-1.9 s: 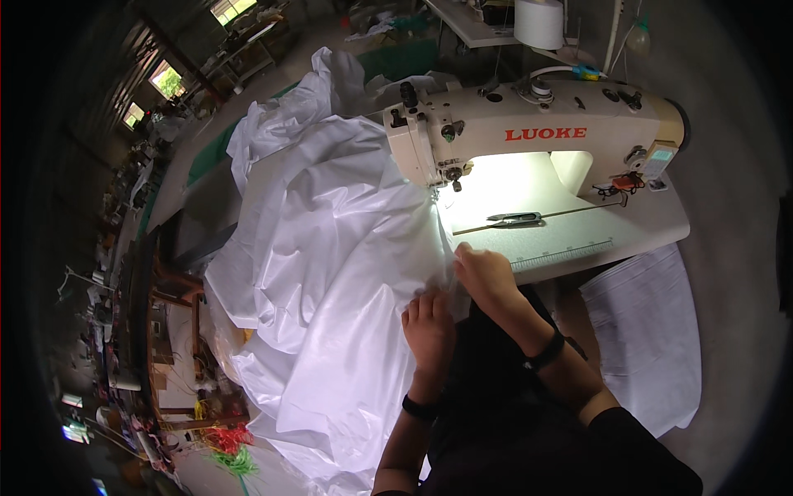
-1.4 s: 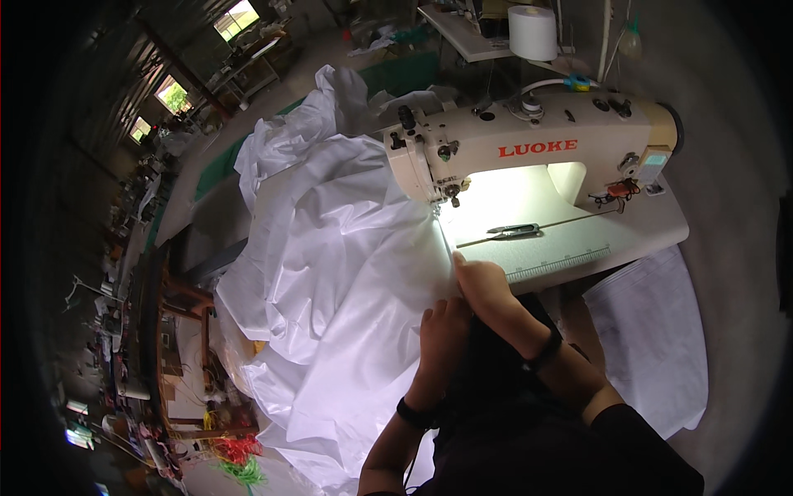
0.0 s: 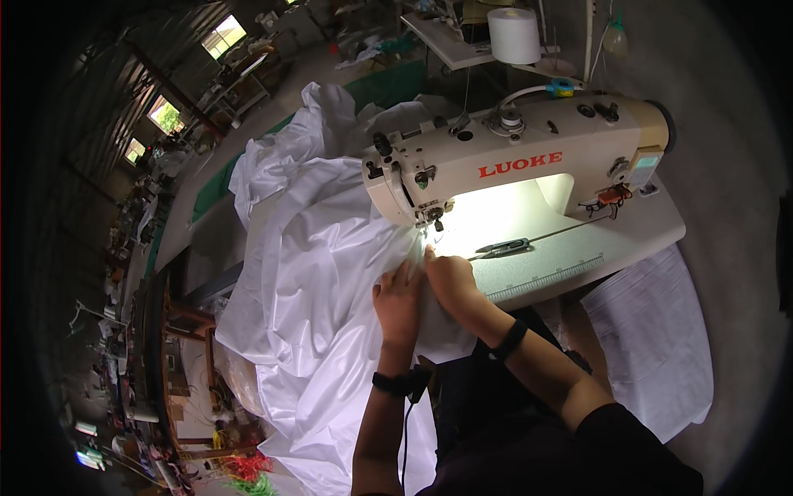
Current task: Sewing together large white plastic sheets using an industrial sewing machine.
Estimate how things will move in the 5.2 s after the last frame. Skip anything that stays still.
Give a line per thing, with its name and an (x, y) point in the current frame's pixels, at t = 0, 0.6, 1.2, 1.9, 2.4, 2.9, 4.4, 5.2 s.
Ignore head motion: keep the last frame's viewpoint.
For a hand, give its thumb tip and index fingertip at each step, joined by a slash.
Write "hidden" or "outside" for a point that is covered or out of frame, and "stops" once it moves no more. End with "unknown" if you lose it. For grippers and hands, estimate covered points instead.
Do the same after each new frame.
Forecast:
large white plastic sheet: (332, 310) (332, 310) (335, 325) (340, 334) (347, 338) (350, 335) (325, 376) (340, 362)
left hand: (413, 286)/(419, 269) (414, 283)/(419, 267) (461, 395)/(467, 385) (327, 294)/(317, 295) (366, 352)/(363, 334) (357, 399)/(362, 386) (342, 452)/(346, 434) (343, 454)/(341, 449)
right hand: (432, 267)/(433, 249) (433, 266)/(432, 249) (449, 352)/(469, 342) (492, 426)/(487, 425) (517, 421)/(524, 425) (504, 419)/(495, 416) (422, 407)/(418, 414) (442, 366)/(433, 374)

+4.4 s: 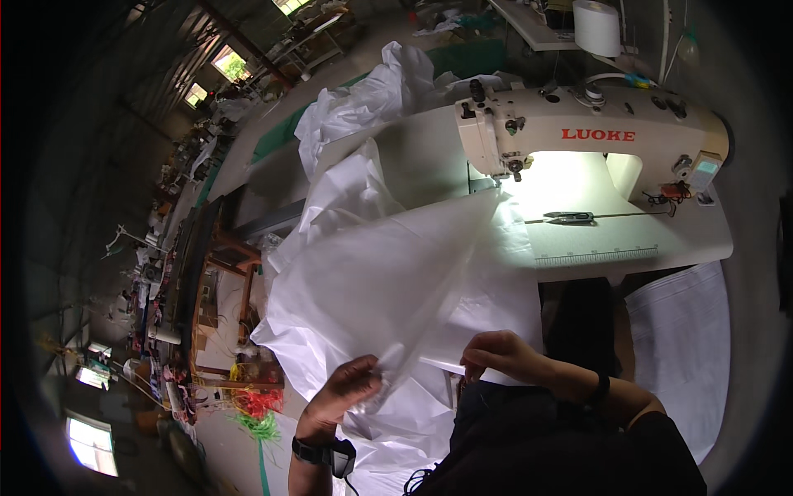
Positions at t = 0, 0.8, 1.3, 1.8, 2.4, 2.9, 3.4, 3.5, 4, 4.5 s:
large white plastic sheet: (378, 304) (400, 288) (422, 303) (424, 306) (416, 299) (393, 295) (379, 295) (380, 296) (385, 291) (385, 286)
left hand: (376, 385)/(383, 369) (378, 384)/(378, 379) (489, 431)/(488, 420) (491, 413)/(483, 397) (519, 394)/(521, 389) (505, 258)/(499, 227) (523, 242)/(513, 223) (517, 239)/(511, 224) (502, 238)/(503, 231) (499, 238)/(499, 233)
right hand: (467, 354)/(459, 363) (496, 314)/(484, 323) (515, 374)/(500, 372) (517, 409)/(515, 407) (511, 347)/(502, 359) (516, 347)/(518, 360) (715, 122)/(718, 112) (719, 113)/(723, 106) (726, 207)/(725, 202) (731, 165)/(727, 163)

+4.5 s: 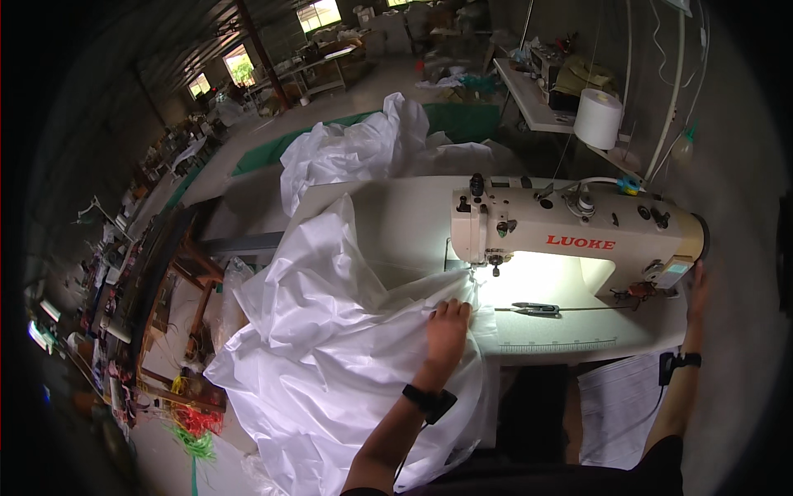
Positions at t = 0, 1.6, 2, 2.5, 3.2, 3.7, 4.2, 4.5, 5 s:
large white plastic sheet: (347, 347) (348, 353) (351, 354) (352, 352) (338, 366) (353, 390) stops
left hand: (465, 318)/(465, 313) (445, 353)/(447, 346) (444, 355)/(445, 347) (449, 361)/(451, 354) (477, 467)/(477, 465) (411, 316)/(408, 290) (431, 294)/(438, 271) (446, 318)/(460, 297) (452, 325)/(470, 305)
right hand: (702, 258)/(698, 256) (677, 252)/(686, 237) (704, 241)/(698, 241) (694, 216)/(695, 211) (427, 312)/(437, 276) (461, 408)/(457, 400) (470, 400)/(479, 376) (470, 408)/(465, 389) (479, 306)/(477, 298)

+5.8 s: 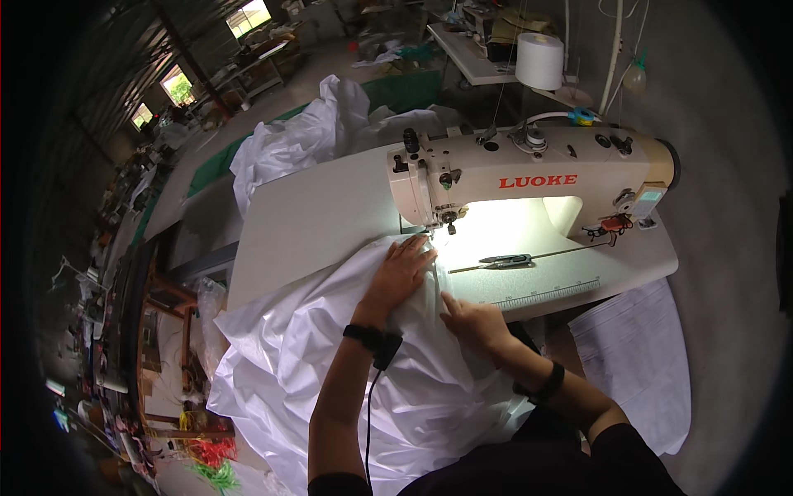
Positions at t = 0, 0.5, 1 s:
left hand: (422, 274)/(434, 252) (462, 340)/(472, 323) (439, 325)/(442, 301)
right hand: (447, 309)/(445, 294) (475, 308)/(471, 299) (445, 251)/(439, 243)

